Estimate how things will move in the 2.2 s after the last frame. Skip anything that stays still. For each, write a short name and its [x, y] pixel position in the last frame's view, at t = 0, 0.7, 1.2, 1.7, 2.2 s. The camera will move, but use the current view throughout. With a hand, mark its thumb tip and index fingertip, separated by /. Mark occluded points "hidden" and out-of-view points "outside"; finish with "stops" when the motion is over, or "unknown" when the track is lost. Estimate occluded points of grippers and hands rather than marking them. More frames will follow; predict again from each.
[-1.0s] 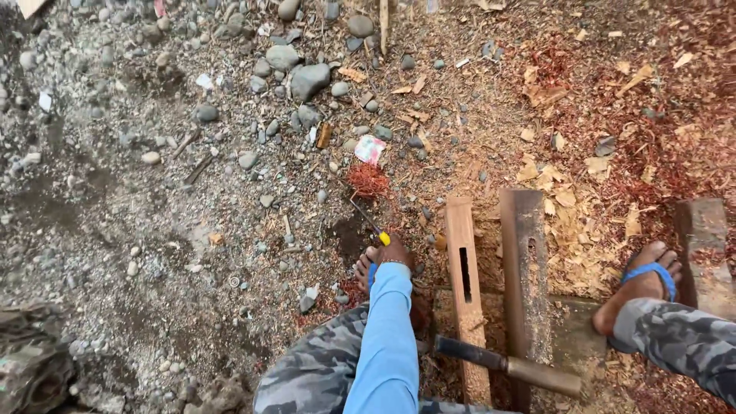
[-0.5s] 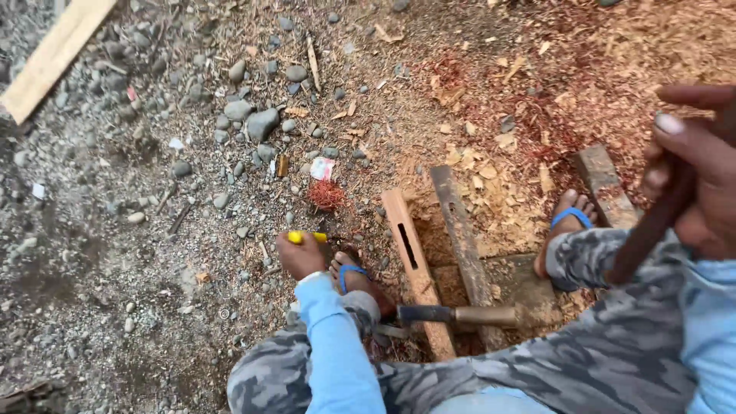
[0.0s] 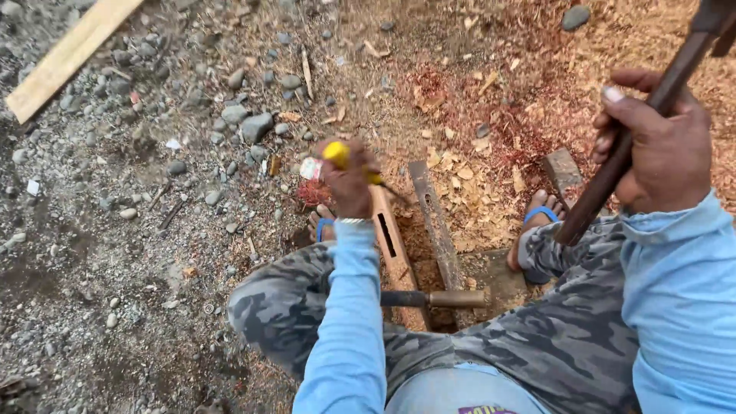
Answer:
yellow-handled chisel: [366, 173] [423, 196] [430, 176] [414, 164] [416, 160]
hammer with dark wooden handle: [650, 113] [641, 133] [640, 147] [644, 146] [644, 127]
left hand: [351, 143]/[354, 147] [449, 181]/[435, 193] [443, 149]/[440, 155] [416, 132]/[413, 136] [417, 119]/[411, 136]
right hand: [611, 101]/[619, 83] [614, 104]/[616, 85] [627, 110]/[627, 96] [623, 110]/[623, 94] [609, 120]/[612, 103]

